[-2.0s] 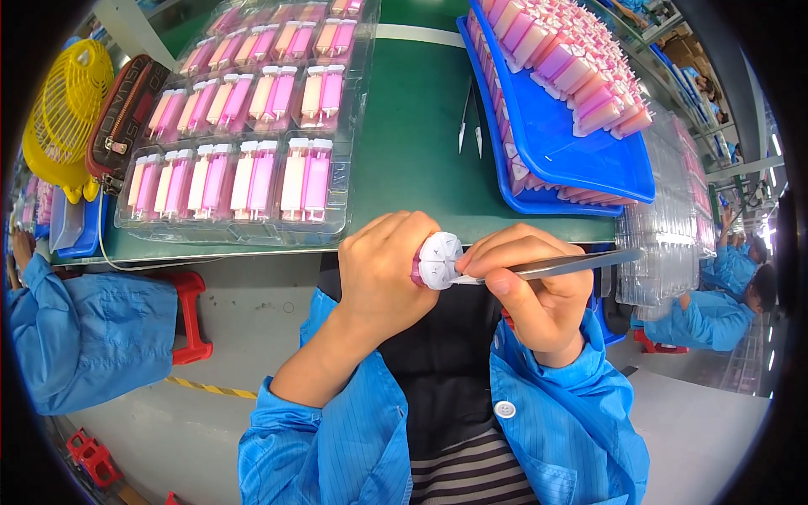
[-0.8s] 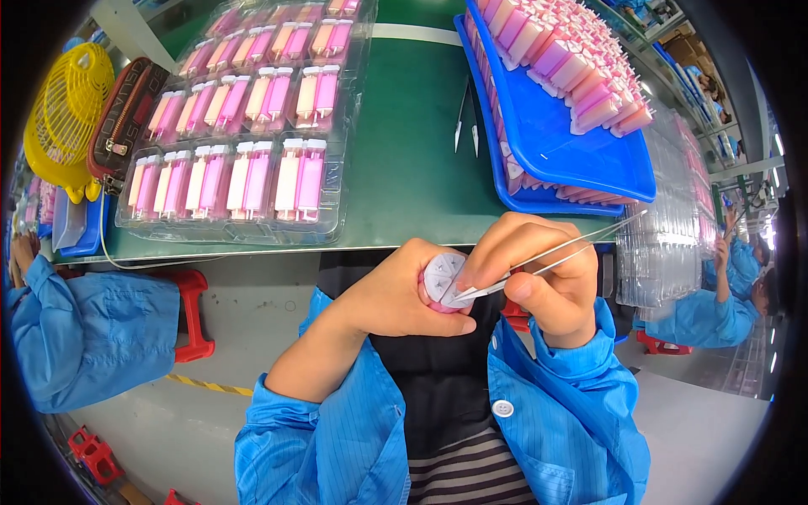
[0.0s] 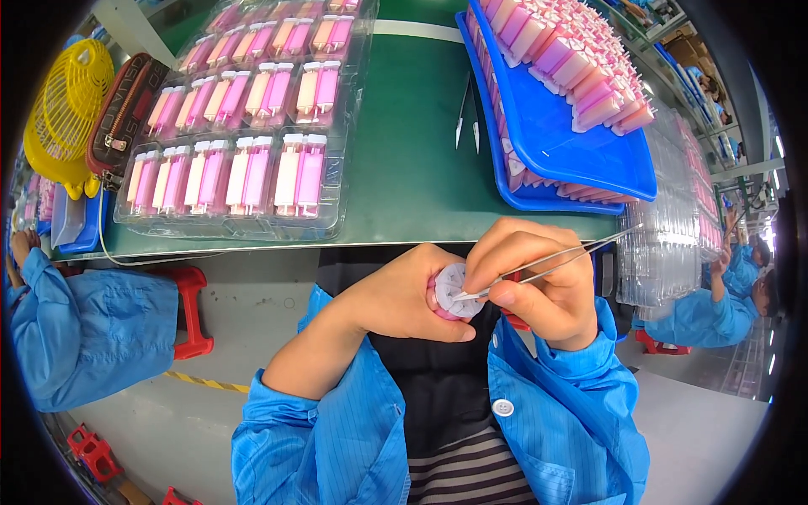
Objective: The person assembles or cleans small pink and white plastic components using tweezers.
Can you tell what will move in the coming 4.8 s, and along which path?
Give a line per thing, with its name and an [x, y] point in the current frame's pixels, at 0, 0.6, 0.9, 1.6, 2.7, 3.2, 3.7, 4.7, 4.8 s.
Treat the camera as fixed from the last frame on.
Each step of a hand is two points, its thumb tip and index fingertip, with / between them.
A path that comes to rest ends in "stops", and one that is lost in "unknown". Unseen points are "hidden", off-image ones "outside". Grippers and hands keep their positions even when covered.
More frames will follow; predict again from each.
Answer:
metal tweezers with white tips: [545, 264] [541, 276] [550, 289] [550, 263] [569, 255] [567, 249] [564, 243] [567, 250] [567, 250]
pink and white cartridge bundle: [457, 292] [458, 289] [455, 286] [454, 289] [451, 275] stops
left hand: [472, 342]/[468, 313] [467, 339]/[473, 305] [476, 339]/[466, 315] [465, 356]/[461, 328] [469, 316]/[463, 287] [468, 302]/[457, 280] stops
right hand: [482, 297]/[477, 284] [488, 316]/[476, 285] [497, 326]/[467, 277] [504, 297]/[486, 279] [508, 287]/[496, 274] [509, 273]/[496, 265] [507, 265]/[496, 265] [510, 272]/[501, 269] [513, 268]/[502, 265]

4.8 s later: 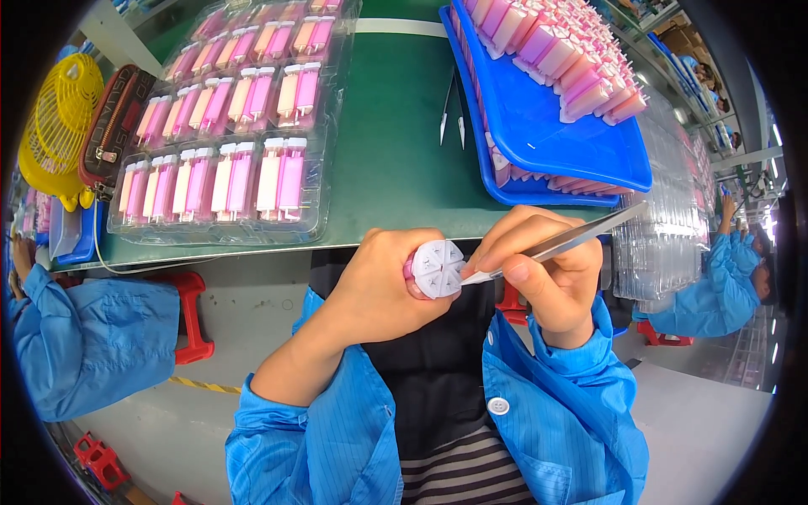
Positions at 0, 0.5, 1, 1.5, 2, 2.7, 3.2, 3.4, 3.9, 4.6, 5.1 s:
metal tweezers with white tips: [553, 245] [553, 250] [550, 240] [551, 253] [549, 283] [551, 278] [494, 231] [487, 245] [485, 246] [481, 259] [607, 231]
pink and white cartridge bundle: [436, 269] [435, 267] [437, 266] [437, 265] [430, 265] [333, 227] [215, 15] [227, 17] [254, 5] [245, 9] [237, 12]
left hand: [457, 297]/[442, 274] [455, 295]/[441, 275] [457, 291]/[442, 270] [447, 285]/[445, 265] [451, 288]/[440, 270] [395, 250]/[361, 231] [234, 16]/[204, 17] [242, 21]/[206, 17] outside/[236, 2] [258, 15]/[243, 16] [460, 37]/[449, 3]
right hand: [496, 265]/[484, 263] [493, 273]/[482, 269] [492, 260]/[481, 261] [482, 269]/[480, 265] [467, 296]/[470, 276] [544, 312]/[528, 239] [455, 234]/[442, 198] [439, 244]/[437, 211] [437, 252]/[432, 213] [432, 240]/[442, 206] [638, 126]/[662, 112]

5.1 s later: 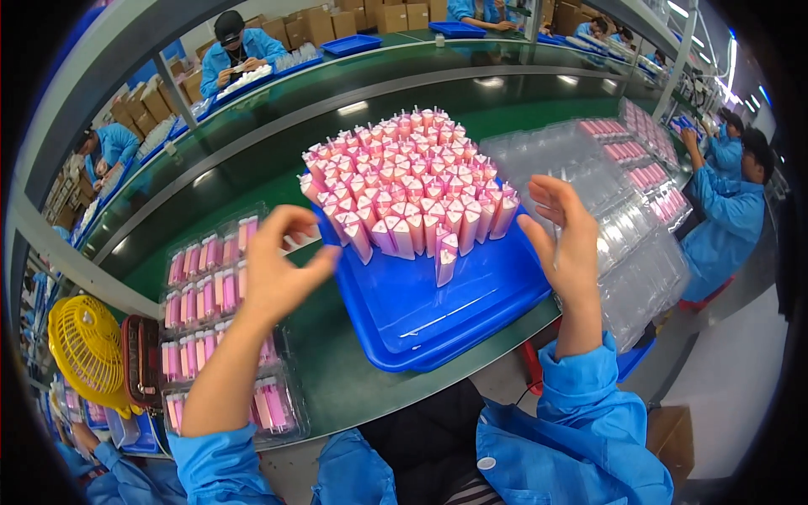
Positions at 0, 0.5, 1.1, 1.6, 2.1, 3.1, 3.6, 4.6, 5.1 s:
metal tweezers with white tips: [505, 363] [598, 277] [432, 401] [438, 415] [442, 422] [419, 442] [416, 438] [423, 437] [424, 438]
pink and white cartridge bundle: [355, 236] [324, 268] [387, 396] [383, 407] [414, 432] [402, 446] [407, 452] [412, 454] [414, 453]
pink and white cartridge bundle: [504, 212] [559, 243] [364, 258] stops
left hand: [334, 254]/[313, 226] [336, 272]/[316, 238] [400, 418]/[378, 381] [395, 416]/[367, 385] [412, 416]/[403, 405] [428, 477]/[419, 448] [423, 483]/[419, 460] [425, 488]/[420, 469] [426, 484]/[422, 469]
right hand: [523, 216]/[539, 181] [558, 253]/[588, 222] [403, 408]/[398, 376] [400, 429]/[405, 404] [419, 444]/[415, 417] [410, 461]/[394, 445] [396, 476]/[389, 462] [401, 477]/[396, 463] [405, 474]/[397, 462]

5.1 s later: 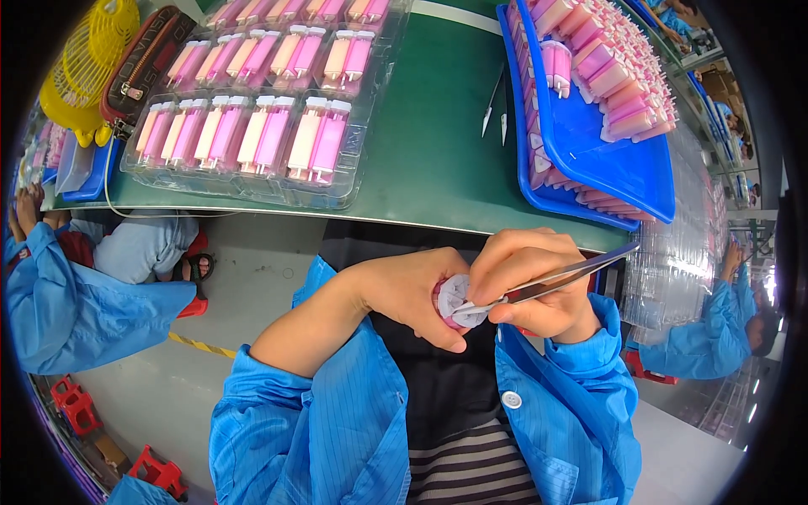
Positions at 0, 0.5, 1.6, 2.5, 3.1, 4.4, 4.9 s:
pink and white cartridge bundle: [461, 302] [460, 300] [459, 262] [460, 264] [458, 274] [464, 292] [457, 279]
left hand: [456, 351]/[456, 327] [450, 357]/[452, 330] [470, 299]/[470, 272] [474, 293]/[469, 264] [471, 300]/[466, 274] [470, 329]/[480, 297] [469, 308]/[469, 284]
right hand: [484, 323]/[484, 301] [486, 325]/[482, 297] [493, 295]/[501, 269] [483, 294]/[496, 278] [488, 299]/[496, 276] [487, 297]/[491, 278] [475, 298]/[482, 280]

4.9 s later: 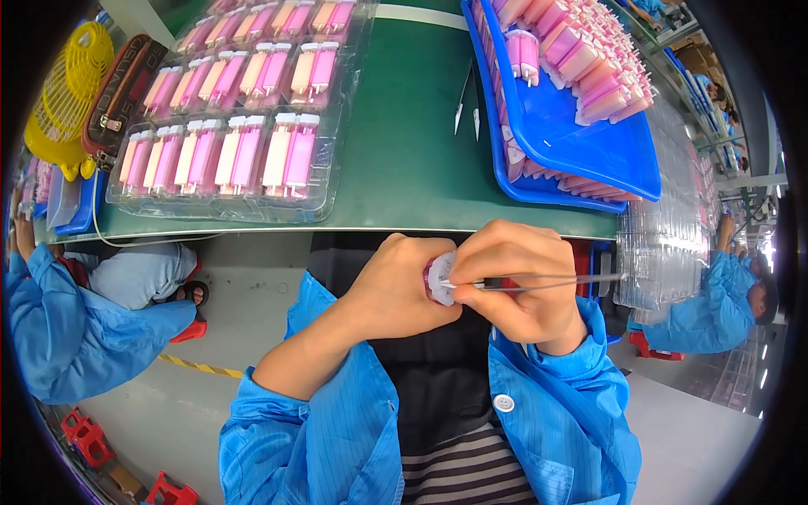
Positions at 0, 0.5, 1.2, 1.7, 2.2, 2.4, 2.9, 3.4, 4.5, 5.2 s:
metal tweezers with white tips: [535, 282] [547, 267] [546, 262] [540, 277] [542, 263] [541, 263] [545, 259] [553, 253] [543, 269] [549, 245]
pink and white cartridge bundle: [443, 279] [446, 262] [444, 262] [441, 258] [441, 260] [443, 262] [446, 263] [442, 260] stops
left hand: [458, 307]/[456, 283] [470, 260]/[447, 245] [469, 259]/[445, 245] [458, 256]/[439, 241] [467, 261]/[443, 244] [468, 260]/[445, 245] [466, 259]/[444, 246] [461, 245]/[440, 237] [449, 243]/[439, 234] [458, 249]/[439, 237]
right hand: [458, 298]/[463, 279] [468, 269]/[475, 256] [471, 264]/[477, 255] [450, 275]/[463, 261] [466, 270]/[473, 250] [463, 270]/[472, 250] [471, 263]/[478, 250] [481, 255]/[484, 240] [460, 258]/[470, 246] [475, 243]/[480, 229]

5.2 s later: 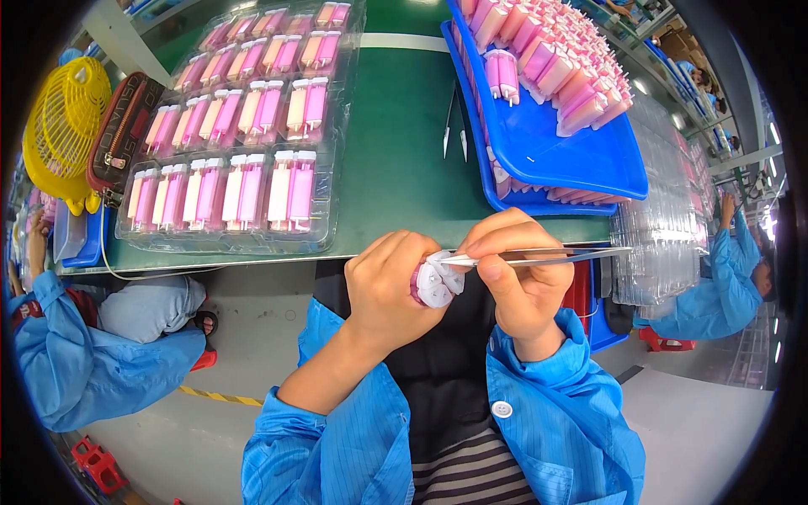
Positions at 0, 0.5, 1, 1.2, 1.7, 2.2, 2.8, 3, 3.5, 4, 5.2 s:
metal tweezers with white tips: [538, 256] [533, 274] [541, 282] [539, 277] [534, 272] [536, 272] [536, 283] [529, 284] [536, 272] [539, 276] [547, 251]
pink and white cartridge bundle: [437, 279] [436, 279] [423, 277] [422, 279] [422, 274] [423, 274] [424, 280] [420, 279] [418, 282] [420, 280] [422, 276]
left hand: [455, 267]/[436, 258] [446, 261]/[427, 256] [441, 224]/[423, 234] [437, 225]/[420, 235] [434, 226]/[419, 233] [437, 231]/[423, 237] [431, 237]/[419, 242] [436, 239]/[419, 245] [433, 239]/[418, 244] [432, 238]/[419, 244] [445, 259]/[427, 251]
right hand: [469, 261]/[472, 248] [453, 267]/[460, 255] [470, 272]/[477, 254] [469, 270]/[473, 257] [463, 265]/[465, 256] [469, 267]/[472, 255] [451, 270]/[459, 260] [451, 271]/[457, 260] [467, 264]/[472, 253] [467, 267]/[474, 256] [476, 261]/[479, 252]

